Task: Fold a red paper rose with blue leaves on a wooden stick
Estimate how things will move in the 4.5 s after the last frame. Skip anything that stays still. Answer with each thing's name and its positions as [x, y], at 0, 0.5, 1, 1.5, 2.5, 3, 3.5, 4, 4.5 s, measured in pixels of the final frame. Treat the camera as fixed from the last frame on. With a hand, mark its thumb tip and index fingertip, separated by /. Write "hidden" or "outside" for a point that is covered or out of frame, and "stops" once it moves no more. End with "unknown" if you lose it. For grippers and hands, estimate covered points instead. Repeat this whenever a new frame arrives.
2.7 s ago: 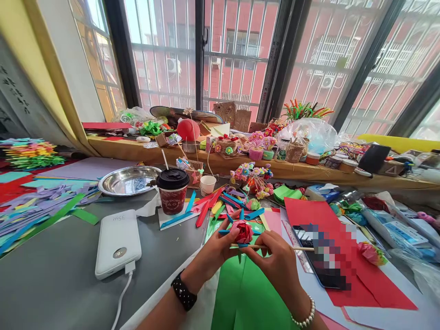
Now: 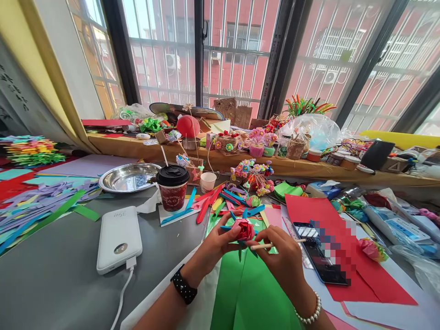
red paper rose with blue leaves: [243, 231] [237, 226] [248, 228] [248, 234] [246, 234] [249, 246] [251, 259] [253, 288] [240, 277]
thin wooden stick: [278, 244] [272, 248] [277, 254] [279, 251] [279, 249] [279, 248] [281, 249] [282, 271] [275, 263]
left hand: [241, 226]/[241, 210] [233, 217]/[236, 220] [237, 221]/[239, 218] [245, 239]/[248, 237] [244, 238]/[246, 234] [243, 237]/[246, 239] [247, 246]/[249, 249] [249, 266]/[248, 265] [240, 249]/[240, 254]
right hand: [251, 239]/[259, 245] [246, 253]/[244, 240] [256, 242]/[250, 237] [257, 240]/[252, 238] [255, 239]/[250, 234] [254, 240]/[249, 235] [252, 246]/[255, 246] [251, 266]/[255, 264] [247, 259]/[248, 258]

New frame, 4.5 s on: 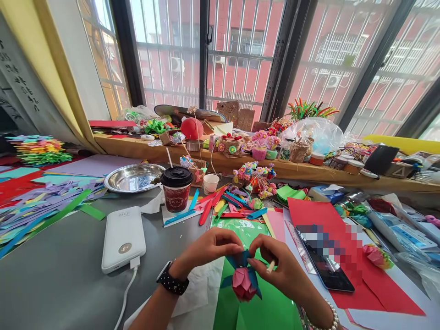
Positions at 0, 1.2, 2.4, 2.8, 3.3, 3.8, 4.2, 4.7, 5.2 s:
red paper rose with blue leaves: [243, 280] [245, 257] [245, 257] [246, 256] [247, 251] stops
thin wooden stick: [278, 266] [280, 254] [277, 250] [275, 253] [280, 252] [286, 248] [287, 249] [282, 248] [279, 252]
left hand: [243, 251]/[244, 256] [242, 244]/[240, 243] [242, 245]/[246, 245] [240, 247]/[243, 246] [247, 244]/[245, 232] [256, 264]/[254, 244] [256, 266]/[255, 248] [256, 264]/[253, 250] [257, 263]/[251, 254]
right hand: [250, 262]/[252, 260] [253, 245]/[252, 246] [255, 246]/[250, 245] [253, 248]/[250, 246] [257, 243]/[252, 242] [263, 240]/[255, 232] [266, 243]/[254, 237] [262, 245]/[254, 240] [258, 243]/[252, 240]

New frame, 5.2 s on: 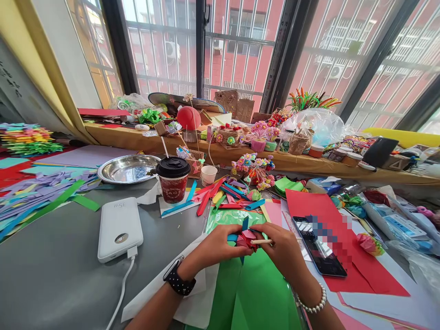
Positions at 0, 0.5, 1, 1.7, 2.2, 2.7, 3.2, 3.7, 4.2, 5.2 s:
red paper rose with blue leaves: [247, 238] [243, 227] [241, 221] [242, 229] [244, 221] [240, 213] [241, 218] [244, 224] [245, 224] [248, 224]
thin wooden stick: [276, 241] [280, 241] [290, 237] [281, 233] [284, 232] [268, 239] [282, 236] [282, 240] [281, 243] [280, 237]
left hand: [254, 252]/[248, 243] [250, 240]/[245, 222] [245, 232]/[241, 212] [239, 231]/[243, 218] [236, 224]/[237, 211] [243, 225]/[232, 199] [242, 229]/[241, 206] [246, 239]/[246, 214] [245, 241]/[247, 215] [244, 232]/[246, 223]
right hand: [256, 233]/[249, 230] [259, 234]/[250, 223] [273, 233]/[267, 213] [263, 228]/[258, 223] [262, 226]/[267, 231] [251, 235]/[252, 238] [258, 234]/[253, 232] [251, 237]/[251, 234] [250, 237]/[252, 235] [252, 230]/[249, 234]

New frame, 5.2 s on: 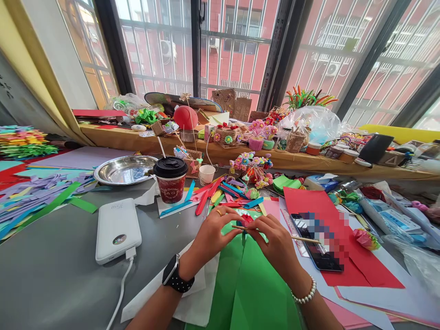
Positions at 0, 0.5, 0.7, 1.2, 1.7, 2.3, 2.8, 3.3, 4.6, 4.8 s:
thin wooden stick: [277, 235] [283, 241] [290, 249] [290, 253] [289, 247] [269, 236] [269, 235] [268, 232] [271, 235] [271, 234]
left hand: [242, 231]/[244, 221] [241, 231]/[244, 231] [243, 232]/[246, 234] [242, 235]/[246, 237] [243, 234]/[247, 233] [233, 211]/[236, 208] [236, 214]/[239, 209] [236, 214]/[240, 213] [239, 216]/[241, 206] [241, 218]/[242, 206]
right hand: [250, 228]/[247, 232] [248, 232]/[246, 234] [247, 231]/[246, 235] [246, 236]/[245, 239] [247, 232]/[247, 237] [244, 236]/[244, 238] [245, 233]/[244, 232] [247, 232]/[246, 234] [244, 237]/[254, 237] [245, 238]/[255, 238]

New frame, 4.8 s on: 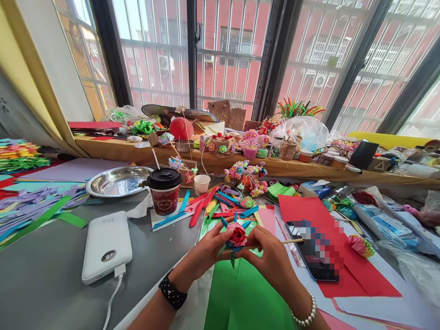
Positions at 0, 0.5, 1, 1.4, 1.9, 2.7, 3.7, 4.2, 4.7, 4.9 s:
red paper rose with blue leaves: [236, 237] [236, 237] [233, 234] [236, 236] [229, 230] [248, 248] [248, 248] [243, 252] [244, 260] [242, 261]
left hand: [234, 228]/[236, 216] [233, 230]/[238, 219] [230, 226]/[232, 214] [232, 227]/[234, 215] [222, 217]/[233, 219] [242, 245]/[245, 238] [243, 245]/[248, 239] [241, 243]/[239, 246] [242, 248]/[241, 247] [244, 248]/[242, 247]
right hand: [239, 250]/[250, 250] [239, 250]/[250, 250] [241, 245]/[253, 249] [243, 246]/[249, 247] [244, 248]/[238, 239] [254, 235]/[251, 239] [251, 235]/[250, 241] [242, 246]/[240, 240] [248, 243]/[246, 246] [248, 243]/[249, 248]

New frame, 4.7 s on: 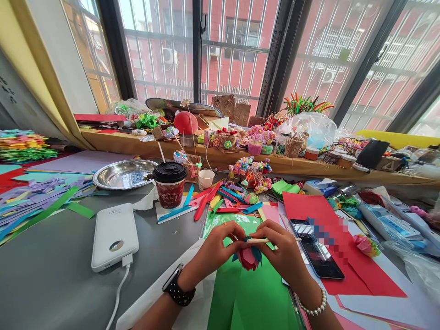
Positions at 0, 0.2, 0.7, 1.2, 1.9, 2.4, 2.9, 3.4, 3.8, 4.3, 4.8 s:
red paper rose with blue leaves: [249, 255] [247, 255] [248, 263] [246, 256] [244, 242] [245, 242] [248, 237] [242, 239] stops
left hand: [247, 242]/[246, 242] [249, 243]/[247, 242] [248, 250]/[247, 248] [244, 246]/[241, 247] [239, 236]/[241, 239] [239, 237]/[244, 237] [239, 230]/[236, 211] [253, 250]/[247, 231] [252, 249]/[247, 234] [252, 252]/[248, 240] [250, 247]/[246, 236]
right hand: [253, 238]/[251, 241] [253, 238]/[254, 243] [252, 247]/[253, 248] [251, 244]/[251, 246] [253, 239]/[250, 240] [251, 239]/[249, 240] [259, 235]/[256, 233] [258, 234]/[249, 224] [256, 236]/[249, 234] [255, 239]/[243, 234] [254, 239]/[244, 233]

